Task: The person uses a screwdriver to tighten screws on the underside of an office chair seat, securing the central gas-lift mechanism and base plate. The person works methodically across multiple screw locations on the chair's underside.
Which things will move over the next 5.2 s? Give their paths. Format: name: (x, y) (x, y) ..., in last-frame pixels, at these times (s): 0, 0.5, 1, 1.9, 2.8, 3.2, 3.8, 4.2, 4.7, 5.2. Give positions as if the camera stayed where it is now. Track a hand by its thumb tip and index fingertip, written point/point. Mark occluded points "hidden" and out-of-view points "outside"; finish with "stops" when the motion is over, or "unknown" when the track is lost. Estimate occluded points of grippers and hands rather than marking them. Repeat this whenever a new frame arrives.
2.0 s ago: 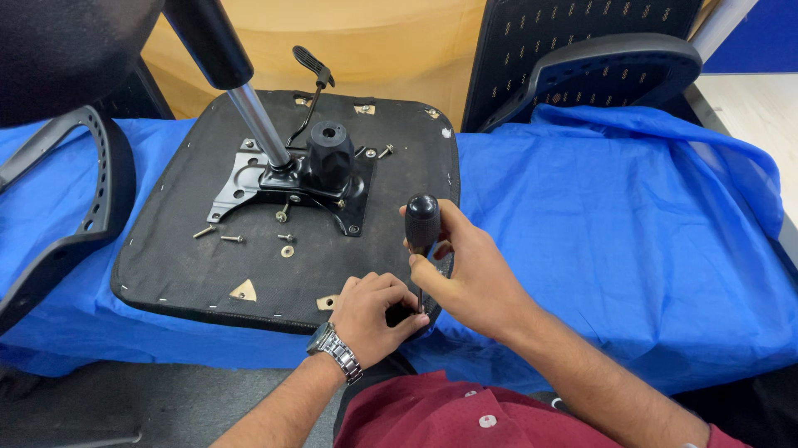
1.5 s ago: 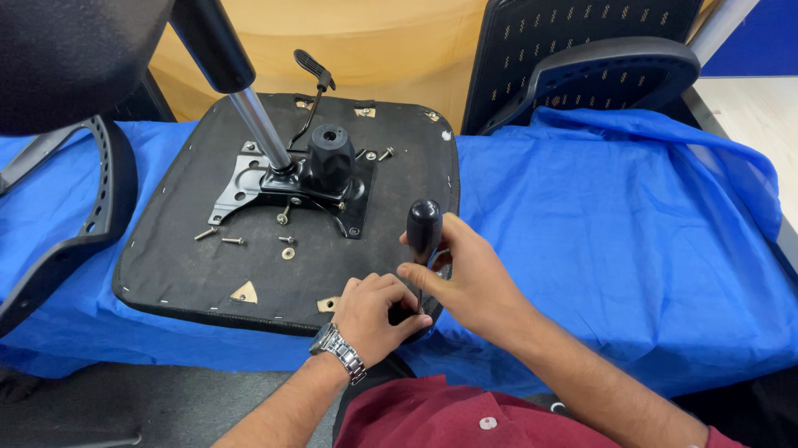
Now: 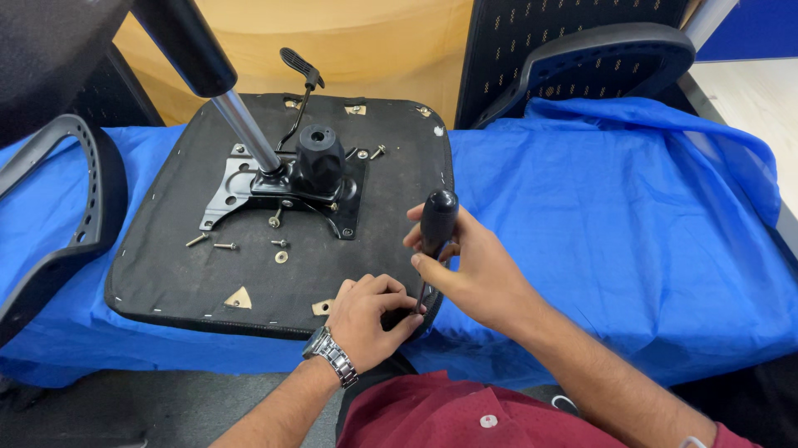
black-handled screwdriver: (435, 231) (428, 231) (426, 233) (411, 234) (409, 238) (426, 242) (415, 242) stops
right hand: (413, 260)/(413, 219) (413, 261)/(410, 219) (413, 265)/(404, 221) (403, 268)/(395, 234) (398, 274)/(400, 230) (399, 274)/(409, 245) (400, 277)/(400, 237) (397, 277)/(400, 235) (396, 284)/(399, 230) (393, 279)/(395, 237)

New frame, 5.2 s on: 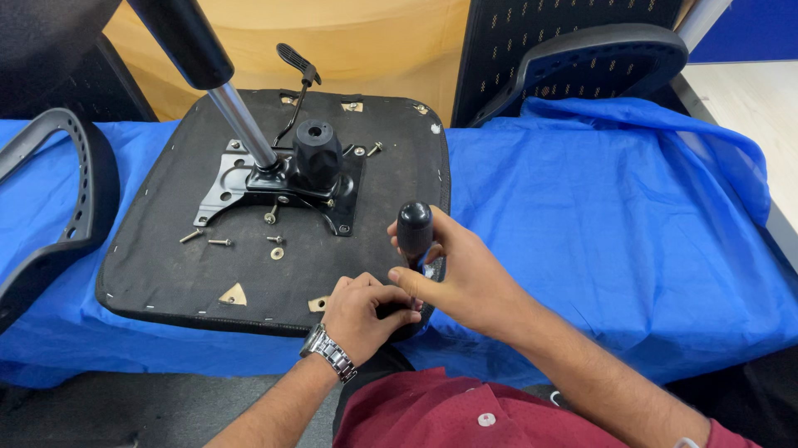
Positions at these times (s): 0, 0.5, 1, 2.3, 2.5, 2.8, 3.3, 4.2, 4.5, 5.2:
right hand: (392, 276)/(395, 235) (414, 267)/(399, 225) (407, 263)/(401, 216) (408, 265)/(398, 215) (408, 264)/(404, 211) (414, 265)/(397, 219) (410, 266)/(398, 226) (402, 272)/(402, 218) (398, 270)/(398, 232) (404, 270)/(399, 235)

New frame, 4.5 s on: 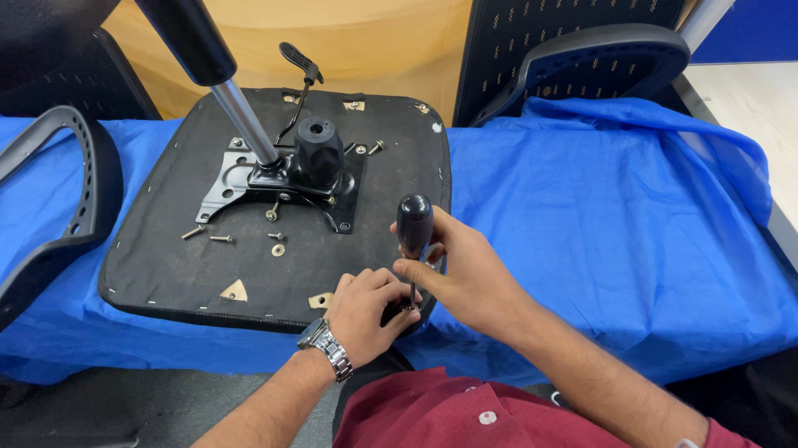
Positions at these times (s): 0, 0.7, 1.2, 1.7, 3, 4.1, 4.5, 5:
right hand: (398, 266)/(399, 228) (404, 266)/(400, 231) (392, 278)/(403, 246) (396, 278)/(406, 237) (397, 270)/(405, 226) (396, 275)/(406, 233) (398, 275)/(408, 234) (395, 279)/(403, 239)

